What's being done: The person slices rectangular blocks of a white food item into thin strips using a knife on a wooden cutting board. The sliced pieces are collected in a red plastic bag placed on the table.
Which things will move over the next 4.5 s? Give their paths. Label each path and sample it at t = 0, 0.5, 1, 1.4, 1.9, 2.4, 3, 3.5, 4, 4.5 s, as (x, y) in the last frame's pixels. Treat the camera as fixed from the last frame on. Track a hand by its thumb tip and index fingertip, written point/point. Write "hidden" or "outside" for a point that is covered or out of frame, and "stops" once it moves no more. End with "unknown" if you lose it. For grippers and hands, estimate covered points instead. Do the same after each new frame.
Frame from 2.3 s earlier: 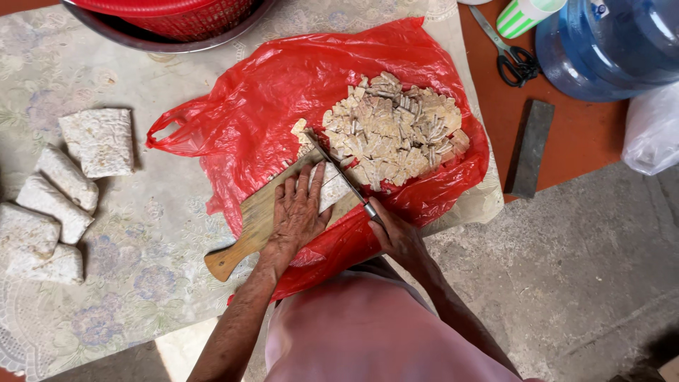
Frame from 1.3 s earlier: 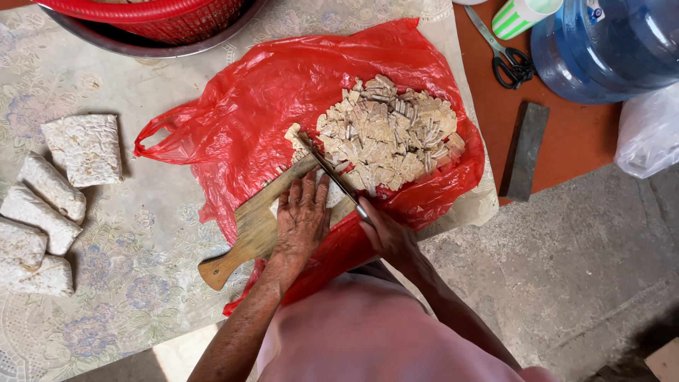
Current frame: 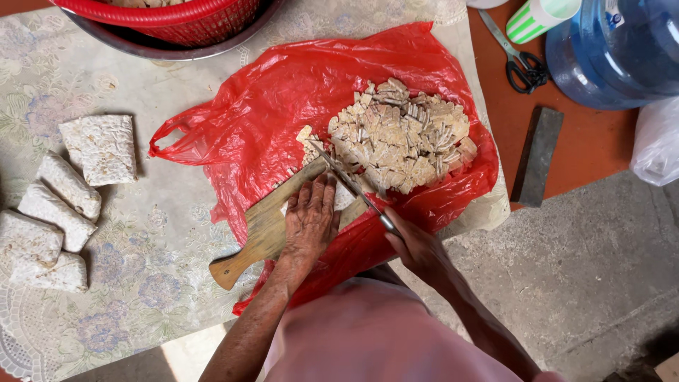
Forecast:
kitchen knife with metal handle: (354, 188) (342, 182) (362, 210) (362, 204) (347, 185) (333, 177) (337, 174) (329, 175) (333, 184) (334, 189)
right hand: (391, 237)/(391, 209) (370, 226)/(372, 199) (396, 258)/(396, 229) (397, 248)/(395, 219) (385, 234)/(384, 207) (365, 220)/(363, 194) (366, 217)/(365, 190) (359, 215)/(358, 190) (360, 221)/(358, 196) (365, 230)/(362, 206)

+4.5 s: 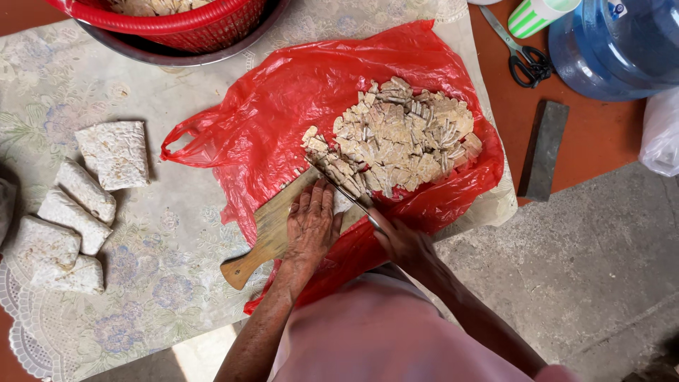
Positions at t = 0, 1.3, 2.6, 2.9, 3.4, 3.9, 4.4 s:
kitchen knife with metal handle: (345, 193) (361, 199) (341, 176) (367, 205) (369, 204) (349, 171) (354, 194)
right hand: (377, 235)/(374, 210) (393, 243)/(390, 217) (373, 216)/(368, 194) (405, 250)/(402, 222) (403, 244)/(400, 215) (381, 213)/(380, 186) (387, 235)/(383, 209)

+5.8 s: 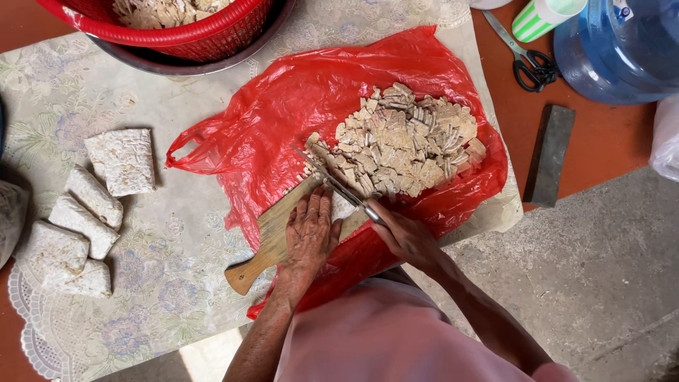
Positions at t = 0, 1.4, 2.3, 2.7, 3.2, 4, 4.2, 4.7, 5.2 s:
kitchen knife with metal handle: (339, 187) (367, 151) (375, 212) (370, 200) (354, 186) (377, 214) (351, 183) (353, 191) (375, 213)
white tempeh block: (335, 207) (334, 204) (349, 203) stops
left hand: (338, 222)/(328, 188) (336, 225)/(331, 185) (347, 218)/(344, 184) (347, 218)/(343, 184) stops
right hand: (376, 228)/(372, 201) (393, 192)/(393, 165) (407, 253)/(407, 225) (401, 241)/(401, 212) (389, 229)/(387, 201) (415, 260)/(412, 230) (384, 223)/(382, 198) (387, 233)/(386, 209) (409, 258)/(408, 229)

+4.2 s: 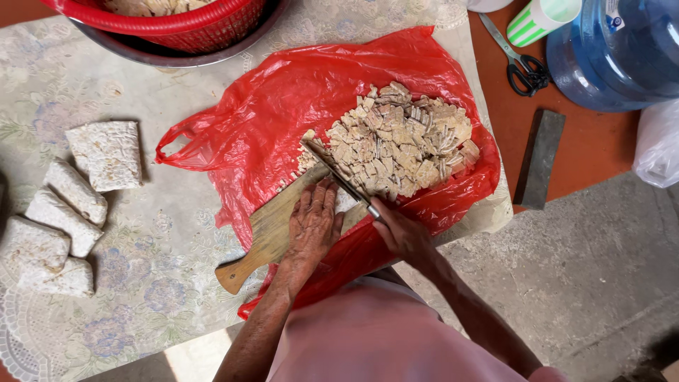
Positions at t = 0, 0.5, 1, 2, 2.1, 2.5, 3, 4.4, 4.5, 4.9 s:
kitchen knife with metal handle: (343, 183) (344, 191) (365, 213) (356, 203) (361, 212) (336, 181) (335, 187) (357, 206) (364, 218) (340, 185)
right hand: (375, 224)/(374, 198) (378, 234)/(376, 209) (399, 259)/(399, 229) (390, 246)/(389, 217) (394, 254)/(393, 226) (371, 224)/(369, 197) (367, 222)/(364, 198) (392, 247)/(390, 218) (402, 261)/(400, 231) (374, 228)/(371, 199)

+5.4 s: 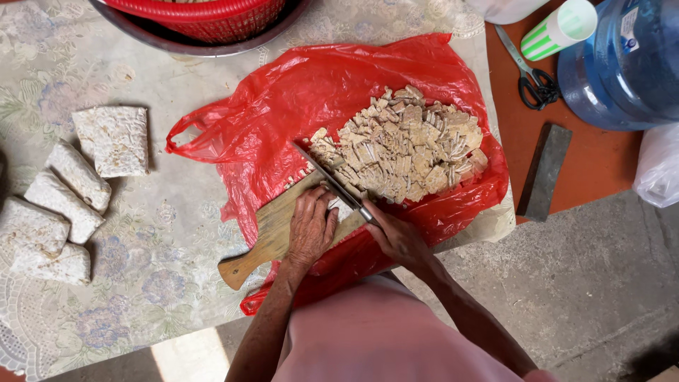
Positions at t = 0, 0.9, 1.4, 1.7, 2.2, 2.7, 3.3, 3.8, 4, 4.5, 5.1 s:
kitchen knife with metal handle: (335, 184) (361, 220) (346, 196) (357, 219) (358, 222) (357, 221) (354, 219) (360, 181) (359, 193) (347, 191) (337, 191)
white tempeh block: (336, 206) (335, 206) (333, 204) (334, 208) (333, 208) (331, 206) (333, 206) (339, 196) (343, 190) (341, 197) (336, 200)
left hand: (336, 210)/(332, 194) (333, 213)/(329, 196) (332, 211)/(327, 196) (333, 214)/(329, 200) (332, 213)/(327, 200) (332, 210)/(325, 197) (333, 211)/(327, 198) (341, 201)/(335, 186) (343, 195)/(336, 180) (340, 203)/(336, 184) (336, 208)/(331, 190)
right hand: (368, 228)/(366, 201) (400, 268)/(400, 239) (379, 242)/(378, 215) (390, 262)/(390, 234) (390, 268)/(389, 236) (393, 267)/(393, 238) (391, 266)/(391, 237) (387, 226)/(389, 201) (390, 234)/(391, 207) (379, 232)/(378, 206) (372, 232)/(370, 205)

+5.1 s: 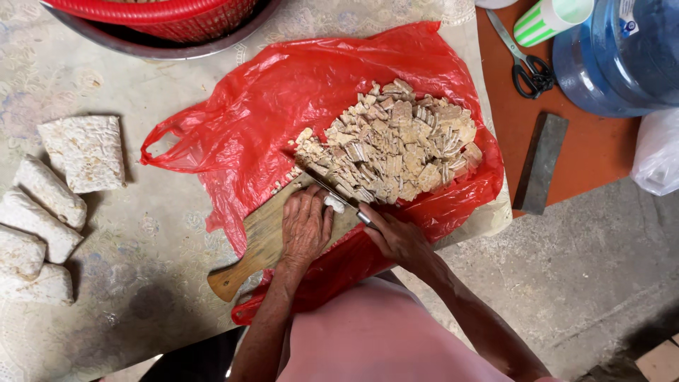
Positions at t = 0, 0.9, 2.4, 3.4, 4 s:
left hand: (330, 209)/(324, 190) (327, 207)/(318, 189) (333, 207)/(323, 191) (325, 202)/(318, 191) (319, 196)/(315, 185)

